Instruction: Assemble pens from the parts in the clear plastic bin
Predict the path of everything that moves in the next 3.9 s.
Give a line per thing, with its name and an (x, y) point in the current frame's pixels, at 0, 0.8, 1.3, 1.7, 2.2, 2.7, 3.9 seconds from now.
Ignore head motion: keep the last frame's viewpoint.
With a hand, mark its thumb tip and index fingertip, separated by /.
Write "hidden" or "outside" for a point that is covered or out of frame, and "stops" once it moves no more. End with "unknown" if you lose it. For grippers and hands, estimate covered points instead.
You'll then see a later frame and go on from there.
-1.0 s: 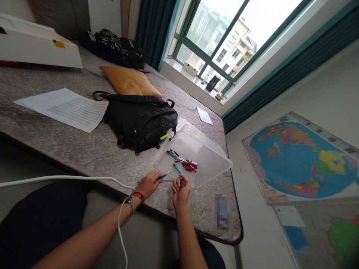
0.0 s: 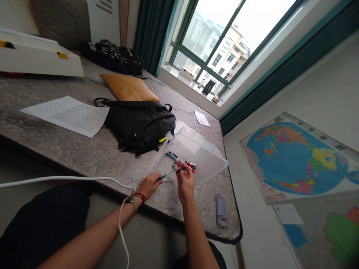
teal pen barrel: (163, 177) (162, 177) (163, 177) (166, 182) (168, 181) (170, 182) (171, 184)
black pen grip section: (179, 170) (167, 173) (168, 173) (173, 183) (174, 182) (177, 183) (178, 184)
right hand: (181, 170)/(183, 165) (168, 173)/(169, 167) (167, 172)/(170, 169) (173, 180)/(175, 179) (178, 183)/(176, 179) (179, 185)/(177, 180) (179, 185)/(176, 183)

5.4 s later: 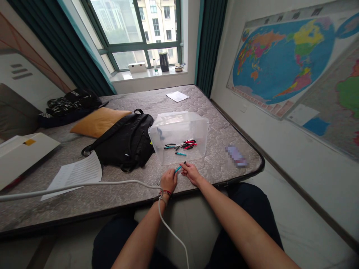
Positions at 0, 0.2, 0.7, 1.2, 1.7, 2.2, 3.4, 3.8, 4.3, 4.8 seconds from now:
black pen grip section: (184, 164) (184, 163) (183, 164) (183, 165) (183, 165) (181, 165) (174, 163) stops
right hand: (181, 164)/(182, 166) (181, 164)/(182, 166) (183, 163)/(184, 165) (183, 164)/(184, 166) (183, 163)/(184, 166) (183, 163)/(184, 165) (172, 147)/(174, 147) (175, 149)/(176, 148) stops

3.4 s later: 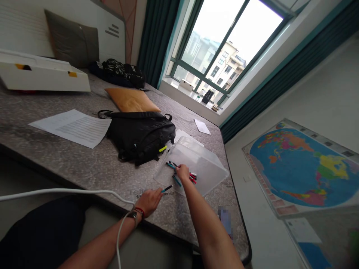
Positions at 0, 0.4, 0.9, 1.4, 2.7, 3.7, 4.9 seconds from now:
teal pen barrel: (163, 191) (163, 191) (164, 191) (164, 190) (168, 198) stops
black pen grip section: (168, 188) (169, 188) (169, 188) (169, 187) (173, 197) stops
left hand: (162, 194)/(161, 195) (162, 194)/(161, 196) (162, 194)/(161, 196) (162, 194)/(161, 196) (166, 201)/(164, 200) stops
right hand: (175, 168)/(177, 170) (175, 172)/(176, 172) (176, 173)/(175, 171) (177, 172)/(177, 170) (179, 198)/(180, 196) (178, 197)/(177, 196) (177, 198)/(177, 194)

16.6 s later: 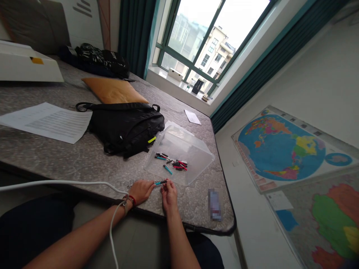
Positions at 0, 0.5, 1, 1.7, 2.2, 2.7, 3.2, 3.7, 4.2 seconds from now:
black pen grip section: (164, 182) (164, 182) (164, 181) (157, 178) (160, 178) (158, 178) (152, 179) (151, 179) (150, 180)
left hand: (155, 185)/(152, 188) (155, 185)/(153, 187) (155, 191)/(159, 188) (155, 197)/(160, 189) (153, 193)/(159, 190) (154, 192)/(160, 189) (156, 192)/(158, 189) stops
right hand: (168, 181)/(168, 180) (168, 180)/(168, 181) (168, 179)/(169, 181) (175, 172)/(182, 166) (165, 168)/(168, 162) (172, 170)/(178, 164) (171, 175)/(178, 167) (186, 165)/(184, 163) (182, 164)/(181, 163)

